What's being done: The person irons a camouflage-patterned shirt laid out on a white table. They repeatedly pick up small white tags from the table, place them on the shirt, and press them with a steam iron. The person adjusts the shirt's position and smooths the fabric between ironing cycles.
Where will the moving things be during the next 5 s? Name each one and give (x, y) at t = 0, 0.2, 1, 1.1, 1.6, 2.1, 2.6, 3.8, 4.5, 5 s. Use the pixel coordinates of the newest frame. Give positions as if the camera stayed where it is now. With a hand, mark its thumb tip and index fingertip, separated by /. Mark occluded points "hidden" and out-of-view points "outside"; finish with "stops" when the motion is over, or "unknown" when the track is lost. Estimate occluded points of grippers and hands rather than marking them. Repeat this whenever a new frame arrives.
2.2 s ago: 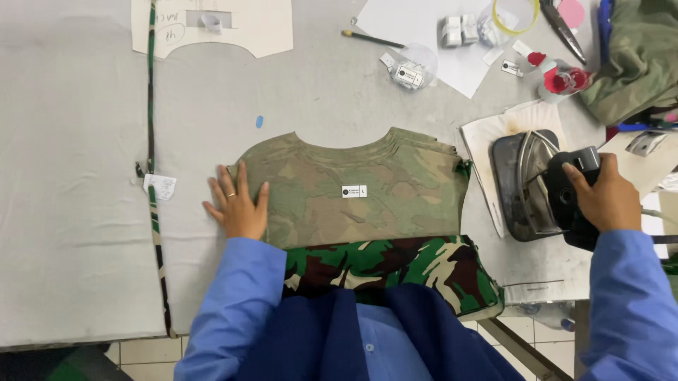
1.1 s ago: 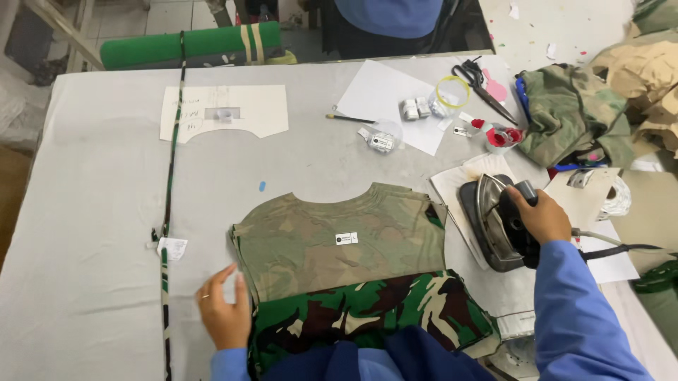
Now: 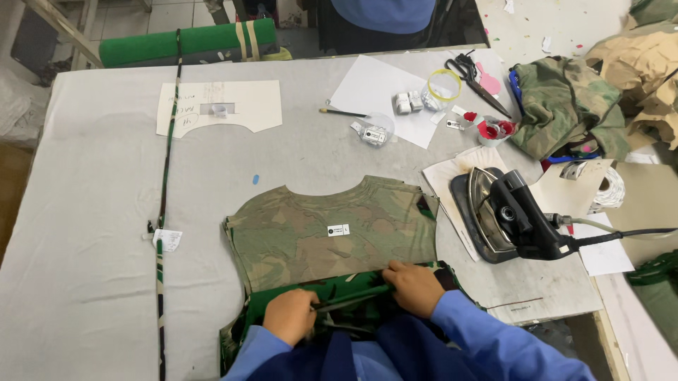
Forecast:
small white tag: hidden hidden hidden hidden (369, 134) hidden hidden (371, 129) (320, 224) (340, 228)
camouflage shirt panel: (352, 300) (350, 287) (338, 226) (338, 227) (332, 222) (334, 231) stops
left hand: (311, 311)/(316, 304) (284, 304)/(292, 300) (285, 212)/(275, 195) (326, 245)/(327, 220) (316, 232)/(305, 208) (317, 234)/(305, 207) (315, 233)/(302, 210) (314, 233)/(303, 212) (317, 223)/(315, 220) (322, 237)/(306, 219)
right hand: (399, 289)/(392, 282) (414, 273)/(403, 269) (390, 193)/(400, 171) (356, 240)/(365, 211) (378, 139)/(379, 136) (382, 141)/(378, 145) (372, 142)/(372, 141) (371, 137)/(370, 125) (422, 193)/(425, 185) (348, 226)/(352, 222)

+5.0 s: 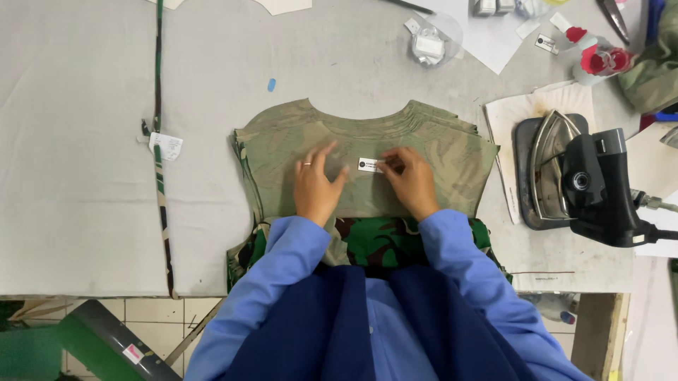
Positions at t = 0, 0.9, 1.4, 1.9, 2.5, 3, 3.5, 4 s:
black steam iron: (583, 180) (583, 180) (554, 170) (365, 166) (574, 176) (584, 184) stops
camouflage shirt panel: (381, 241) (381, 241) (381, 241) (381, 241) (385, 247) (371, 194) (366, 184) (364, 178)
left hand: (347, 172)/(331, 146) (358, 172)/(317, 130) (295, 156)/(277, 127) (288, 176)/(267, 146) (329, 243)/(320, 234) (303, 194)/(293, 175) (302, 131)/(300, 129) (297, 132)/(296, 120)
right hand: (379, 162)/(385, 157) (383, 169)/(407, 160) (557, 136)/(575, 129) (325, 186)/(328, 148) (568, 139)/(630, 120) (455, 174)/(451, 163) (444, 135)/(448, 134) (456, 130)/(456, 130)

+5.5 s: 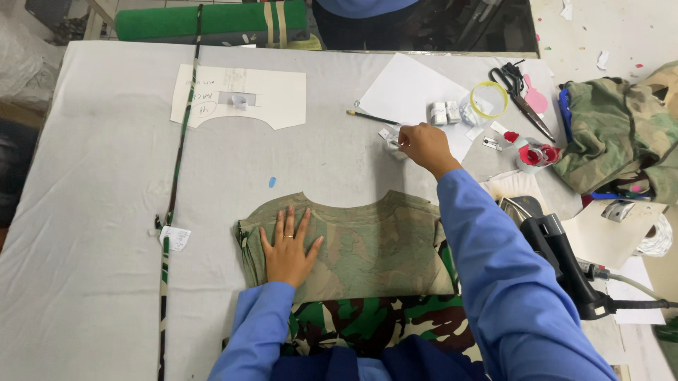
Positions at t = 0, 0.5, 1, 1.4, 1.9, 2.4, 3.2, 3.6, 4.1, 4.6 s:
black steam iron: (553, 254) (553, 254) (553, 254) (553, 254) (553, 254) (553, 254) (399, 239) (436, 242) (551, 270) (551, 270)
small white tag: hidden (404, 132) (414, 134) (367, 232) (355, 248) stops
camouflage shirt panel: (371, 320) (371, 320) (371, 320) (371, 320) (371, 320) (371, 320) (371, 320) (371, 320) (371, 320) (354, 322)
left hand: (321, 239)/(309, 212) (321, 239)/(308, 212) (321, 239)/(310, 212) (354, 242)/(346, 219) (340, 251)/(309, 220) (343, 252)/(307, 217) (253, 232)/(244, 220) (227, 244)/(222, 236) (300, 279)/(294, 266) (314, 321)/(319, 306)
right hand: (406, 147)/(405, 144) (411, 138)/(404, 127) (415, 127)/(417, 120) (367, 226)/(365, 219) (365, 245)/(371, 235) (365, 251)/(389, 240) (377, 251)/(396, 231) (416, 234)/(430, 218) (403, 299)/(415, 279) (395, 346)/(392, 322)

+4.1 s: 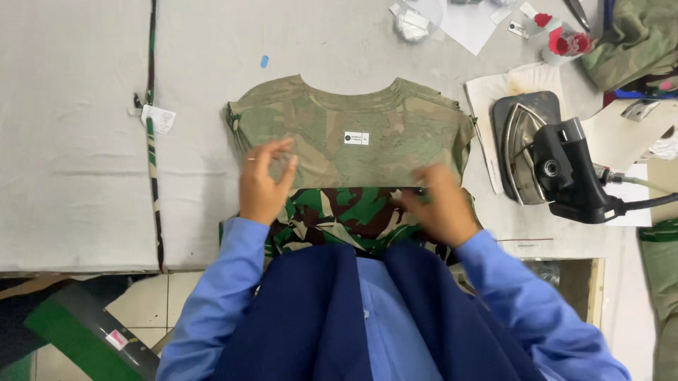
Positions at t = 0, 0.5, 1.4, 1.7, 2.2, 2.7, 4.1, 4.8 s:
small white tag: hidden hidden hidden hidden hidden outside (358, 139) (359, 137)
camouflage shirt panel: (350, 217) (350, 209) (367, 138) (359, 139) stops
left hand: (295, 158)/(288, 143) (310, 208)/(315, 195) (342, 148)/(347, 122) (314, 121)/(297, 90) (310, 122)/(291, 92) (311, 119)/(292, 91) (340, 134)/(321, 109) (346, 142)/(307, 97)
right hand: (401, 190)/(415, 171) (389, 234)/(388, 211) (404, 131)/(412, 115) (416, 29)/(419, 22) (411, 31)/(416, 34) (428, 4)/(432, 0) (368, 139)/(366, 132) (368, 142)/(391, 132)

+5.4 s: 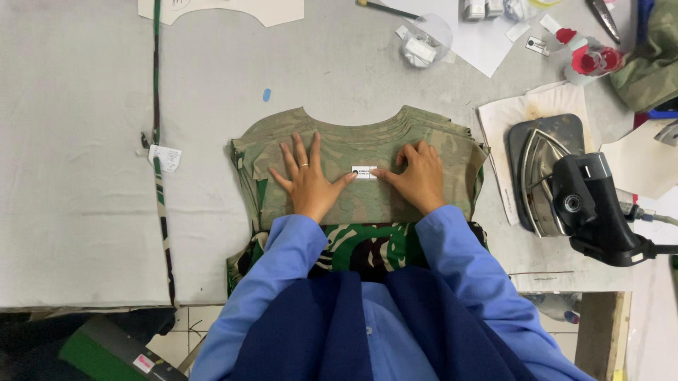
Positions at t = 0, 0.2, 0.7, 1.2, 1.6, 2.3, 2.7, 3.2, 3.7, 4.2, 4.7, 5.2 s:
black steam iron: (574, 199) (574, 199) (564, 182) (354, 174) (563, 180) (586, 186) stops
small white tag: hidden hidden hidden hidden hidden hidden hidden hidden hidden hidden (447, 25) (377, 183)
camouflage shirt panel: (371, 247) (371, 247) (371, 247) (371, 247) (371, 247) (374, 254) (373, 240) (373, 186) (361, 182) (363, 177) (361, 180) (361, 185)
left hand: (352, 178)/(316, 135) (354, 175)/(316, 135) (288, 154)/(273, 131) (248, 156)/(227, 132) (249, 157)/(245, 135) (372, 263)/(367, 246) (300, 227)/(300, 224) (307, 160)/(302, 157) (290, 116)/(280, 96) (316, 154)/(286, 124) (328, 164)/(313, 133) (334, 178)/(321, 147)
right hand: (375, 174)/(402, 167) (373, 174)/(401, 167) (565, 143)/(585, 153) (304, 194)/(322, 165) (559, 128)/(584, 138) (384, 243)/(388, 246) (449, 242)/(442, 226) (445, 150)/(453, 146) (424, 135)/(434, 126) (431, 40)/(429, 38) (453, 29)/(452, 14) (391, 186)/(401, 151)

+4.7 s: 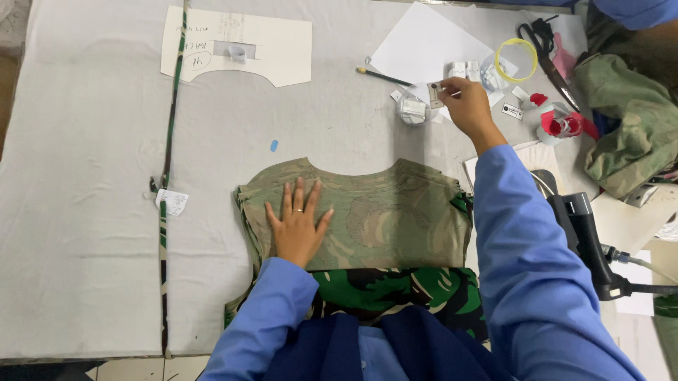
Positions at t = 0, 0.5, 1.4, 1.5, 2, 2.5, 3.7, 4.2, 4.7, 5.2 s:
black steam iron: (577, 235) (577, 235) (577, 235) (577, 235) (560, 225) (384, 219) (559, 239) stops
small white tag: (436, 94) (378, 231) (366, 216) stops
camouflage shirt panel: (362, 228) (364, 234) (349, 245) stops
camouflage shirt panel: (381, 292) (381, 292) (381, 292) (381, 292) (381, 292) (381, 292) (363, 295) (365, 294) (366, 295) (364, 277)
left hand: (331, 212)/(318, 183) (336, 225)/(325, 195) (354, 222)/(315, 183) (354, 221)/(316, 182) (287, 199)/(264, 175) (257, 199)/(263, 188) (365, 304)/(358, 295) (364, 304)/(356, 299) (331, 294)/(331, 295) (302, 271)/(281, 273)
right hand: (442, 97)/(440, 85) (390, 234)/(399, 202) (372, 222)/(394, 206) (372, 222)/(394, 207) (560, 197)/(600, 191) (355, 237)/(362, 204) (371, 297)/(373, 298) (380, 317)/(382, 304) (417, 306)/(408, 290) (450, 270)/(449, 256)

